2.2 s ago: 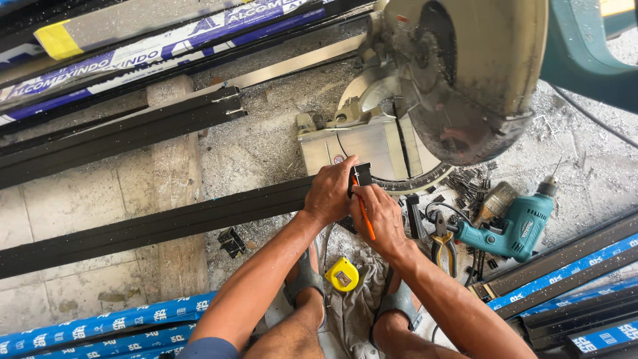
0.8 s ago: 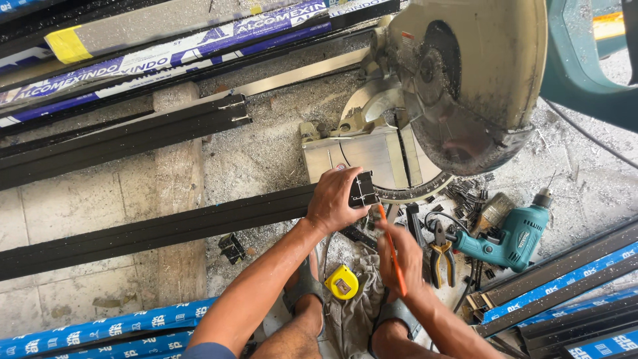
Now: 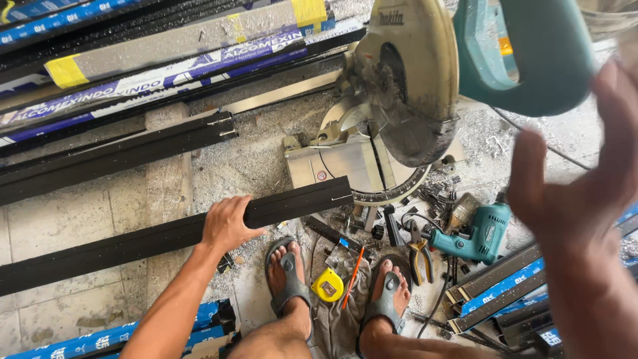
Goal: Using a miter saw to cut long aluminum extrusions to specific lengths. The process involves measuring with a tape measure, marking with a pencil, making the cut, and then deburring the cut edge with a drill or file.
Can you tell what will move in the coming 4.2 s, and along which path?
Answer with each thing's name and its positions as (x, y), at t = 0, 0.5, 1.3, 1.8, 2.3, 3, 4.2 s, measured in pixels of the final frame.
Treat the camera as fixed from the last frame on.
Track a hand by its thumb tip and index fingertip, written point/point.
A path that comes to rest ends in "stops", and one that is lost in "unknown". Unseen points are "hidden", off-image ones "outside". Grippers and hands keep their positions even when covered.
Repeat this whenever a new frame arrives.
long black aluminum extrusion: (171, 236) (208, 199) (199, 193) (196, 194) (194, 195) (193, 194) (188, 195)
Makita miter saw with teal handle: (424, 85) (427, 76) (423, 122) (417, 129) stops
left hand: (269, 234)/(252, 199) (310, 200)/(284, 153) (309, 193)/(284, 159) (309, 195)/(285, 162) (309, 196)/(285, 162) (309, 196)/(285, 162) (292, 197)/(270, 169)
right hand: (520, 135)/(582, 89) (497, 48)/outside (478, 168)/(516, 103) (469, 184)/(512, 131) (465, 187)/(510, 138) (465, 189)/(507, 142) (465, 190)/(503, 143)

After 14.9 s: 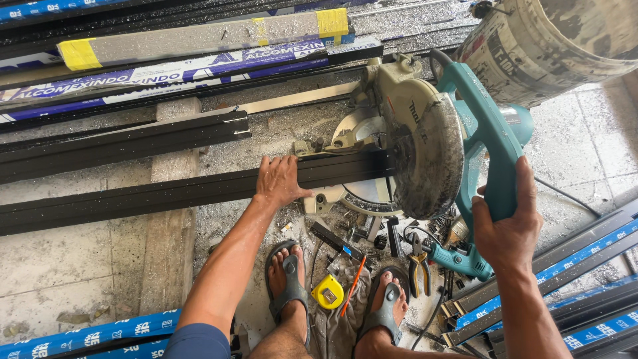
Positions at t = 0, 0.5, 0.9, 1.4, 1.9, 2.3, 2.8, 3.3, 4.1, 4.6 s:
long black aluminum extrusion: (208, 188) (209, 188) (196, 190) (191, 191) (191, 191) (190, 191) (192, 191) (196, 191) (200, 190) (203, 190)
left hand: (317, 201)/(294, 165) (317, 201)/(294, 164) (304, 202)/(283, 163) (291, 205)/(278, 167) (291, 205)/(278, 167) (292, 206)/(278, 168) (294, 206)/(281, 168) (298, 204)/(285, 166) (303, 204)/(289, 165) (307, 203)/(293, 166)

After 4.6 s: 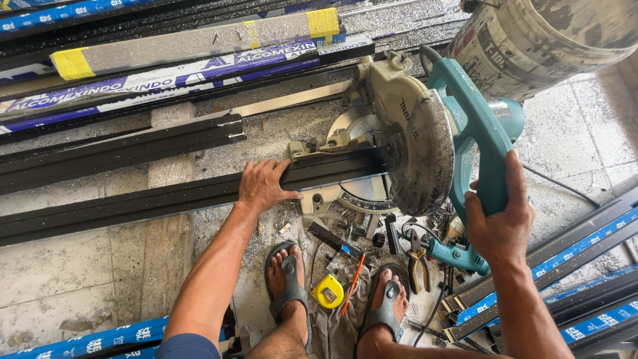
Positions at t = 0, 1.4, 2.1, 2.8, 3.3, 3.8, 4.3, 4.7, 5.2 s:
long black aluminum extrusion: (199, 193) (192, 194) (178, 198) (187, 196) (187, 196) (188, 196) (189, 196) (193, 195) (195, 195)
Makita miter saw with teal handle: (425, 139) (425, 138) (434, 126) (427, 138) stops
left hand: (304, 204)/(288, 167) (294, 205)/(278, 167) (275, 208)/(259, 172) (285, 207)/(270, 170) (287, 207)/(270, 169) (288, 206)/(271, 169) (290, 206)/(273, 169) (293, 206)/(276, 169) (295, 205)/(279, 168)
right hand: (475, 200)/(515, 158) (474, 200)/(516, 158) (489, 180)/(531, 121) (474, 198)/(515, 155) stops

